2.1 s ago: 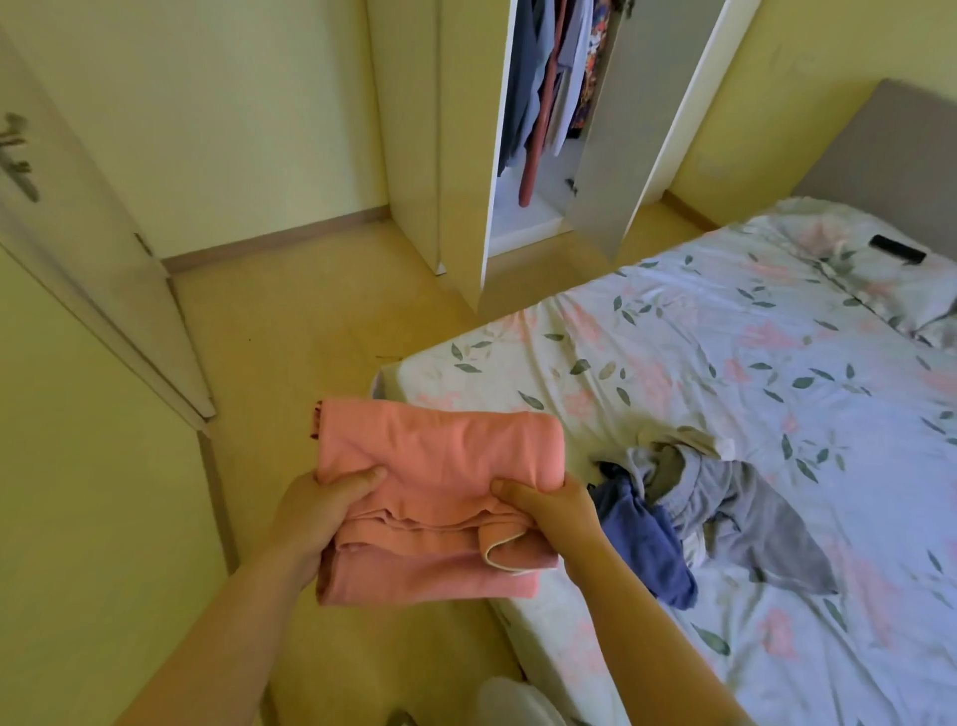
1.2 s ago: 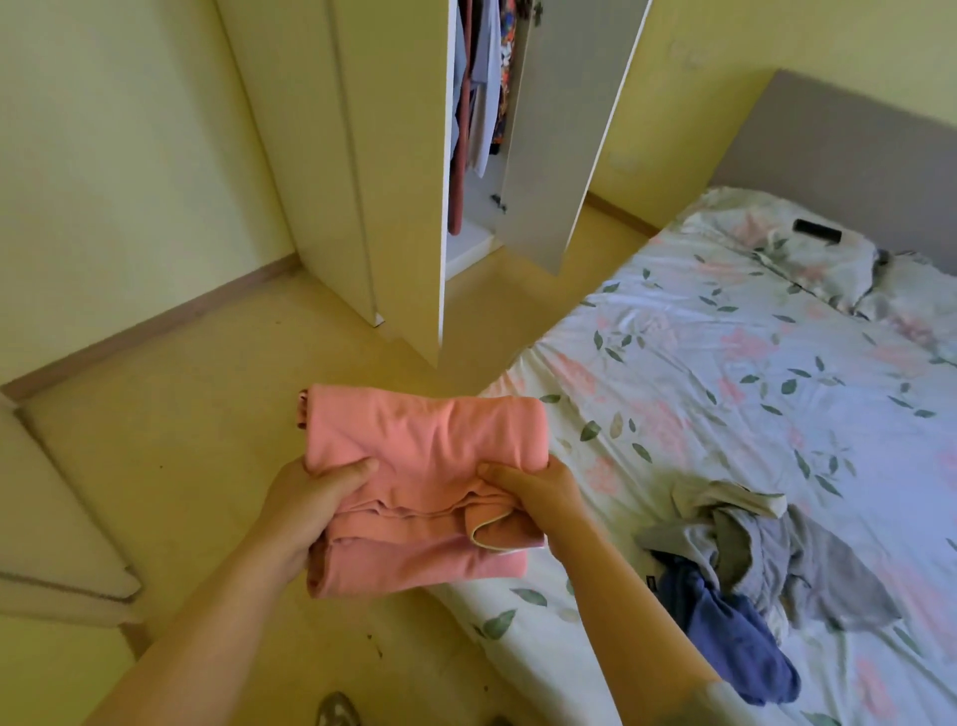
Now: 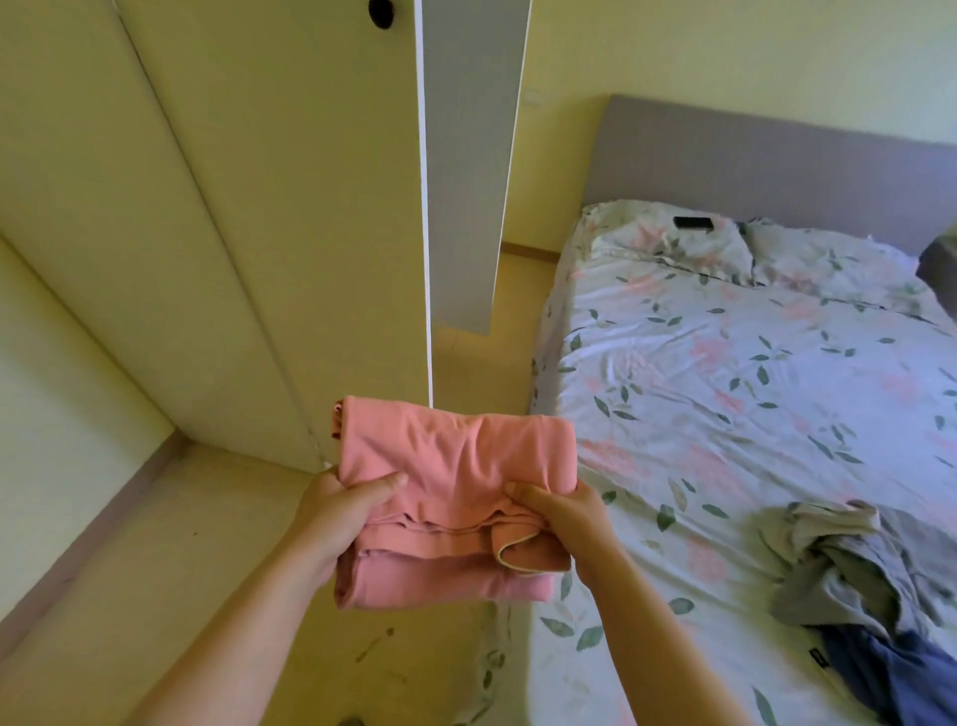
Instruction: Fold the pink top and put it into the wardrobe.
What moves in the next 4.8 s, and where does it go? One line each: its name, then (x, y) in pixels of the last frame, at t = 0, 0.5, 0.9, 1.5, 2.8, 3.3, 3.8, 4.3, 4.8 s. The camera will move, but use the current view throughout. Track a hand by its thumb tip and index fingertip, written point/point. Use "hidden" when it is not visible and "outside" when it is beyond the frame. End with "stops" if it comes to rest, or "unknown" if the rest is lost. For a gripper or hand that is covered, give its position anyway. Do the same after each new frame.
pink top: (453, 500) (446, 418) (525, 362) (567, 262) (490, 35) outside outside outside outside
left hand: (407, 477)/(394, 472) (403, 381)/(398, 379) (491, 321)/(485, 317) (532, 230)/(522, 228) (455, 22)/(450, 21) outside outside outside outside
right hand: (505, 485)/(530, 480) (486, 412)/(518, 422) (566, 350)/(592, 366) (605, 246)/(630, 259) (523, 6)/(522, 38) outside outside outside outside

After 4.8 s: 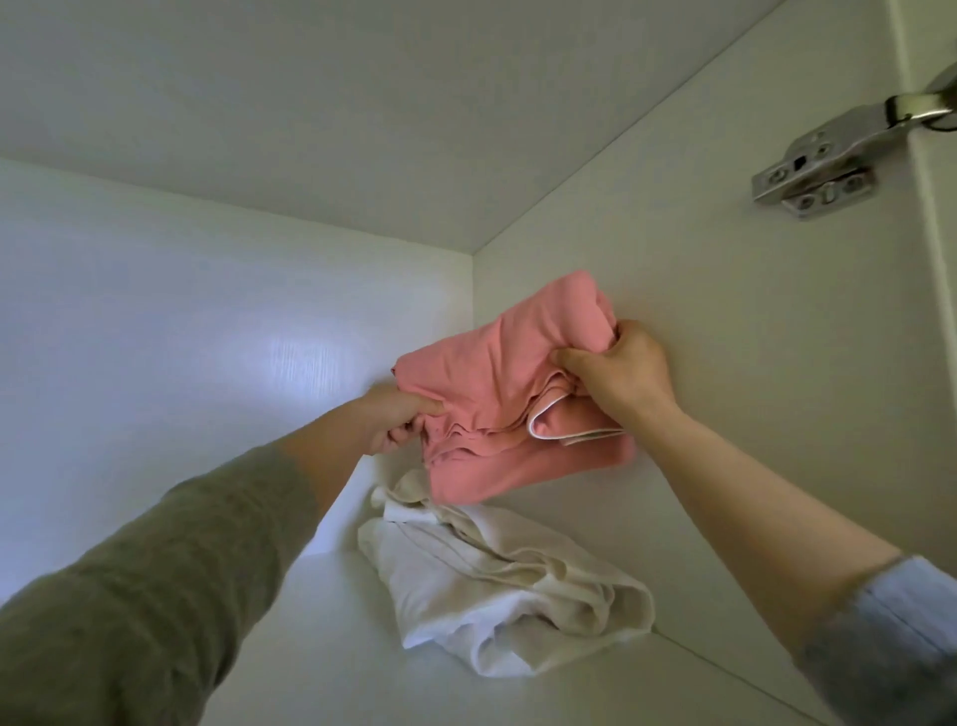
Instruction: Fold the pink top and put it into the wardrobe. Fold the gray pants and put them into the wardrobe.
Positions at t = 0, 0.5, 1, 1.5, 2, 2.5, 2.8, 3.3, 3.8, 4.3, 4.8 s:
pink top: (511, 395) (463, 465) (469, 520) (464, 530) (517, 510) (517, 510) (517, 510) (517, 510) (517, 510) hidden hidden
left hand: (447, 412)/(430, 415) (391, 447)/(405, 445) (435, 465)/(416, 446) (466, 483)/(471, 494) (464, 469)/(463, 464) (489, 513)/(508, 485) (594, 558)/(549, 461) unknown
right hand: (557, 351)/(588, 344) (503, 487)/(487, 429) (484, 556)/(473, 488) (500, 501)/(493, 491) (525, 421)/(516, 395) (561, 445)/(543, 419) (656, 506)/(631, 473) outside unknown

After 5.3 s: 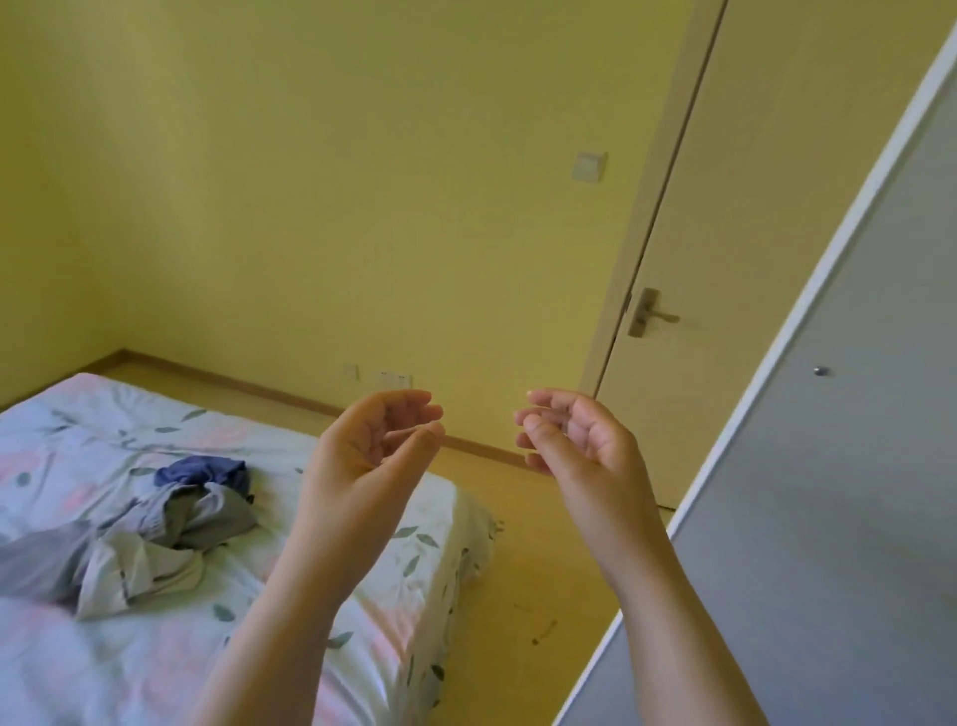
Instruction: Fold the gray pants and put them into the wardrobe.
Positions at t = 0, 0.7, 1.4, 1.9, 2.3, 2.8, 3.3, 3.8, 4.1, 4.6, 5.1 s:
left hand: (437, 428)/(437, 399) (407, 351)/(396, 332) (357, 287)/(351, 277) (396, 281)/(390, 272) (398, 261)/(389, 256) (390, 268)/(382, 265) (393, 251)/(384, 248) (327, 254)/(321, 248) (276, 257)/(267, 254) (213, 255)/(204, 252) (141, 272)/(133, 268)
right hand: (529, 417)/(524, 401) (455, 333)/(449, 326) (403, 282)/(399, 278) (421, 268)/(418, 265) (416, 254)/(412, 253) (405, 262)/(400, 260) (395, 245)/(391, 243) (326, 243)/(322, 241) (275, 243)/(270, 241) (201, 240)/(194, 240) (128, 254)/(121, 253)

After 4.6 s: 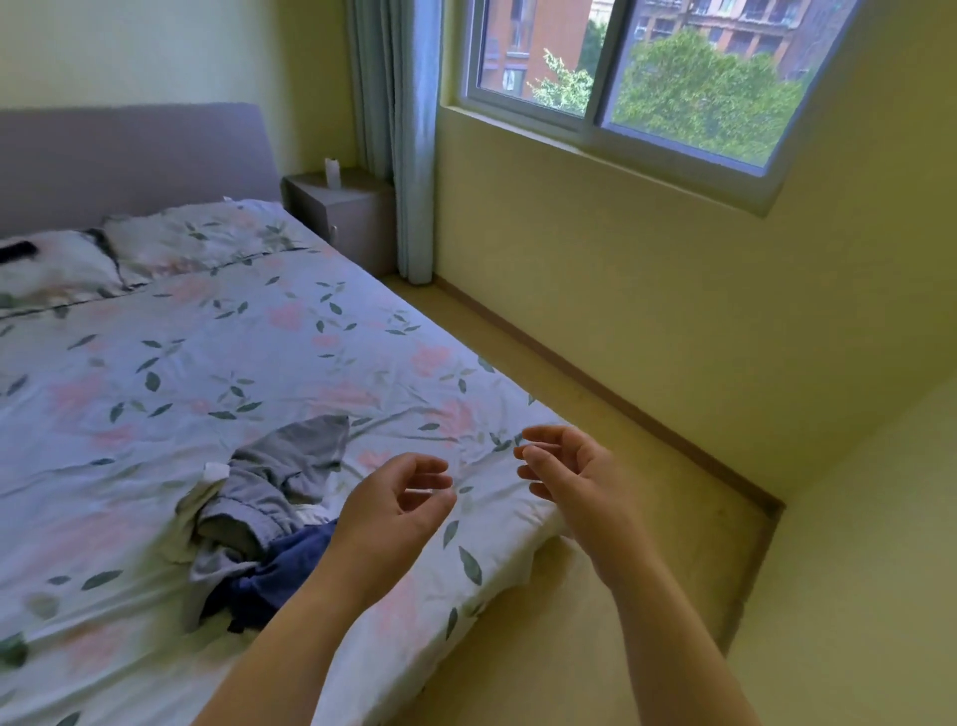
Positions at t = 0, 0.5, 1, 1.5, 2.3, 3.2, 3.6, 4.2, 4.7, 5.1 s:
gray pants: (266, 491) (266, 491) (266, 491) (266, 491) (266, 491) (265, 475) (285, 444) (388, 326) (394, 279) (389, 275)
left hand: (449, 486)/(448, 463) (411, 379)/(409, 365) (365, 368)/(360, 357) (326, 424)/(318, 421) (250, 522)/(237, 537) (248, 481)/(248, 489) (254, 373)/(251, 380) (376, 194)/(381, 191) (401, 121)/(401, 121) (371, 115)/(365, 121)
right hand: (526, 450)/(522, 435) (470, 352)/(465, 342) (399, 314)/(389, 313) (369, 345)/(358, 344) (320, 414)/(310, 416) (341, 432)/(331, 432) (348, 360)/(338, 359) (402, 217)/(389, 211) (425, 192)/(417, 204) (424, 151)/(419, 147)

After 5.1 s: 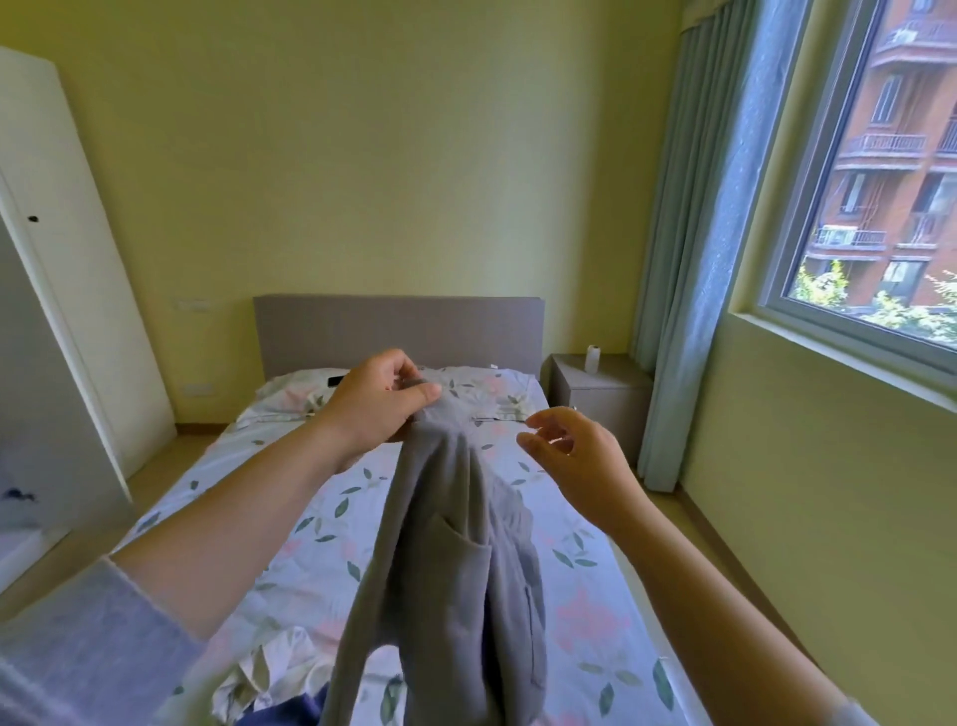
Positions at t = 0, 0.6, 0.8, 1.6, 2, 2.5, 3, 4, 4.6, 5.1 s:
gray pants: (456, 566) (483, 565) (504, 559) (508, 564) (549, 532) (612, 525) (565, 588) (520, 602) (479, 607) (478, 627)
left hand: (436, 384)/(419, 392) (483, 378)/(470, 383) (475, 389)/(463, 390) (497, 427)/(496, 436) (474, 531)/(482, 515) (495, 571)/(481, 586) (419, 468)/(389, 459) (487, 462)/(482, 450) (460, 464)/(483, 455) (457, 491)/(479, 489)
right hand: (520, 434)/(521, 425) (502, 433)/(508, 452) (531, 404)/(517, 426) (543, 371)/(547, 385) (565, 291)/(562, 310) (626, 280)/(619, 307) (729, 393)/(721, 417) (565, 463)/(559, 471) (526, 495)/(504, 482) (485, 512)/(500, 482)

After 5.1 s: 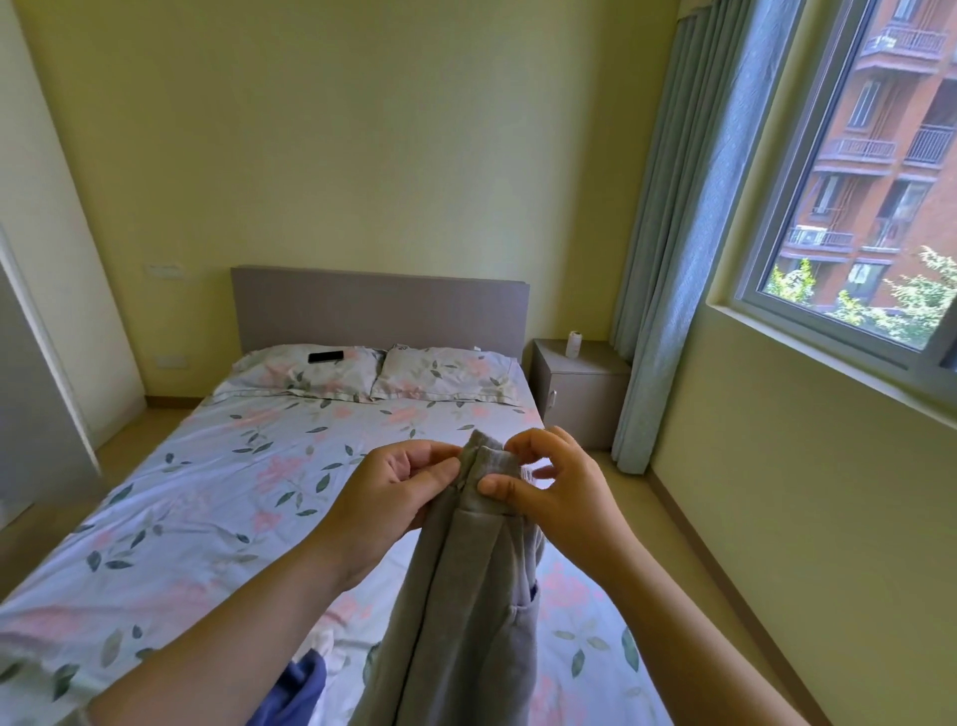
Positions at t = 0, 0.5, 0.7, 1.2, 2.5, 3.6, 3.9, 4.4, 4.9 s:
gray pants: (464, 591) (457, 592) (440, 592) (429, 575) (415, 593) (377, 563) (398, 565) (541, 615) outside
left hand: (457, 460)/(478, 458) (460, 469)/(465, 447) (446, 468)/(449, 435) (385, 449)/(403, 414) (443, 486)/(439, 461) (342, 428)/(356, 408) (304, 464)/(305, 455) (442, 524)/(442, 525) (526, 677)/(527, 681)
right hand: (486, 478)/(497, 453) (473, 441)/(485, 457) (464, 452)/(473, 463) (517, 496)/(527, 482) (511, 473)/(516, 455) (507, 591)/(510, 595) (563, 534)/(564, 520) (723, 587)/(720, 581) (796, 692)/(792, 684)

